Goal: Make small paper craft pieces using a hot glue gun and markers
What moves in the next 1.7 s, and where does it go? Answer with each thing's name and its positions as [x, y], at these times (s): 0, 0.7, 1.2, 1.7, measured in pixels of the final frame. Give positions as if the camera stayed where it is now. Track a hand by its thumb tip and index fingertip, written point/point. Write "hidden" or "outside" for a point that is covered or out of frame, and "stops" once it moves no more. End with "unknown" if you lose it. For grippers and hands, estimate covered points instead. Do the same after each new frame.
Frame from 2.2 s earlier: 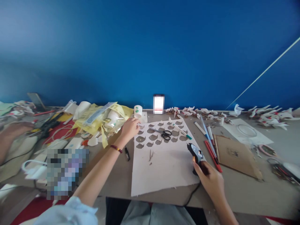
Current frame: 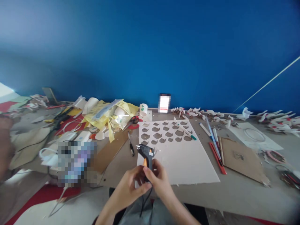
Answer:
black hot glue gun: [147, 154] [121, 160] [110, 157] [110, 157]
white marker with green cap: [190, 134] [190, 134] [189, 135] [195, 127]
left hand: [149, 185]/[149, 177] [118, 188]/[118, 181] [108, 177]/[110, 175] [106, 176]/[105, 175]
right hand: [145, 167]/[147, 170] [116, 183]/[121, 177] [187, 137]/[184, 135] [196, 129]/[195, 128]

